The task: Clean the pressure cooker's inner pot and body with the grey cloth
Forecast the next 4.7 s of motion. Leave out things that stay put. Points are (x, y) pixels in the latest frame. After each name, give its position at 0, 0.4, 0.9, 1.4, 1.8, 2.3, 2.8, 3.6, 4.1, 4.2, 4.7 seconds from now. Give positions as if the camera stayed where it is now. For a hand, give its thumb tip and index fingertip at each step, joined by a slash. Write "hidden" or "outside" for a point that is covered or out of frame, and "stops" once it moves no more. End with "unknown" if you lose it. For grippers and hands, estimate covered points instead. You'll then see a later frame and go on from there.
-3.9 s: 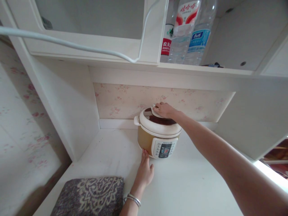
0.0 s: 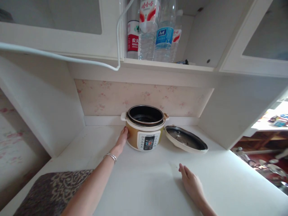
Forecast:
gold and black inner pot: (145, 116) (145, 116) (152, 116) (151, 115) (151, 109) (126, 119) (91, 132) (98, 142) stops
grey patterned cloth: (52, 192) (52, 192) (52, 192) (52, 192) (52, 192) (52, 192) outside outside outside (120, 207) (112, 109)
left hand: (127, 127)/(128, 125) (130, 124)/(131, 126) (139, 116)/(135, 114) (139, 112)/(137, 110) (136, 102)/(133, 102) unknown
right hand: (180, 166)/(178, 173) (179, 168)/(177, 173) (180, 168)/(178, 175) (180, 167)/(180, 176) (180, 167)/(180, 176) (175, 173)/(177, 179) outside outside outside/(113, 210) (122, 205)/(122, 192) (110, 126)/(107, 116)

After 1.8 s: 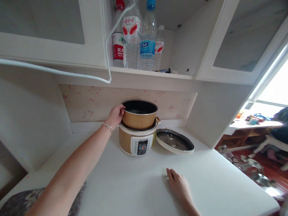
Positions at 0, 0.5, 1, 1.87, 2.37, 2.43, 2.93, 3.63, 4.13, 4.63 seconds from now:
gold and black inner pot: (140, 114) (114, 125) (75, 140) (84, 150) stops
grey patterned cloth: (56, 203) (56, 203) outside outside outside (116, 211) (106, 114) (93, 150) (100, 148) (106, 146)
right hand: (168, 170)/(168, 179) (164, 176)/(166, 181) outside outside outside outside/(107, 203) (94, 133)/(92, 124) (86, 153)/(87, 153) unknown

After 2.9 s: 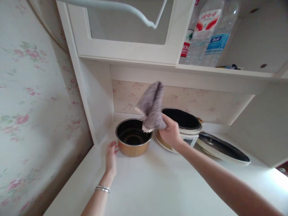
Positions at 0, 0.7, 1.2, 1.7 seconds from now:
grey patterned cloth: (151, 108) (131, 135) (136, 135) (140, 135)
left hand: (114, 144)/(115, 141) (125, 144)/(124, 140) stops
right hand: (158, 123)/(154, 115) (134, 139)/(135, 139) unknown

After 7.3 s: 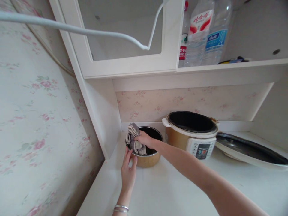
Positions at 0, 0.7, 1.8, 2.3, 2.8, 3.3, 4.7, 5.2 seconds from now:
grey patterned cloth: (135, 139) hidden (199, 195) (196, 194) (192, 166) (167, 146) hidden (167, 156)
left hand: (136, 157)/(132, 150) (134, 156)/(130, 148) (135, 157)/(131, 149) (135, 157)/(131, 149) (133, 157)/(128, 148) (131, 155)/(127, 149) (136, 156)/(130, 149) (139, 161)/(137, 156)

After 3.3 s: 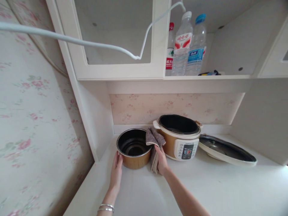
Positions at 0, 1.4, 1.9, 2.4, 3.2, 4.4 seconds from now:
gold and black inner pot: (134, 148) (134, 148) (136, 147) (137, 144) (137, 144) (139, 143)
grey patterned cloth: (155, 147) hidden (155, 156) stops
left hand: (121, 156)/(118, 151) (125, 156)/(121, 151) (128, 162)/(127, 157) (123, 146)/(124, 141) (126, 149)/(128, 144) (136, 148)/(138, 144)

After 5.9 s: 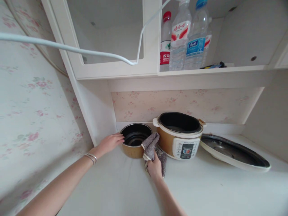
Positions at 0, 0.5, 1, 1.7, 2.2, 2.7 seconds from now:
grey patterned cloth: (153, 152) (144, 159) (143, 169) (186, 187) (177, 166) (179, 104)
left hand: (124, 140)/(126, 138) (128, 142)/(127, 147) (123, 167)/(125, 165) (202, 208)/(193, 175) (172, 148)/(175, 151) (184, 99)/(182, 97)
right hand: (150, 160)/(152, 149) (142, 171)/(142, 152) (144, 167)/(143, 157) (199, 166)/(174, 164) (207, 166)/(193, 166) (196, 172)/(187, 171)

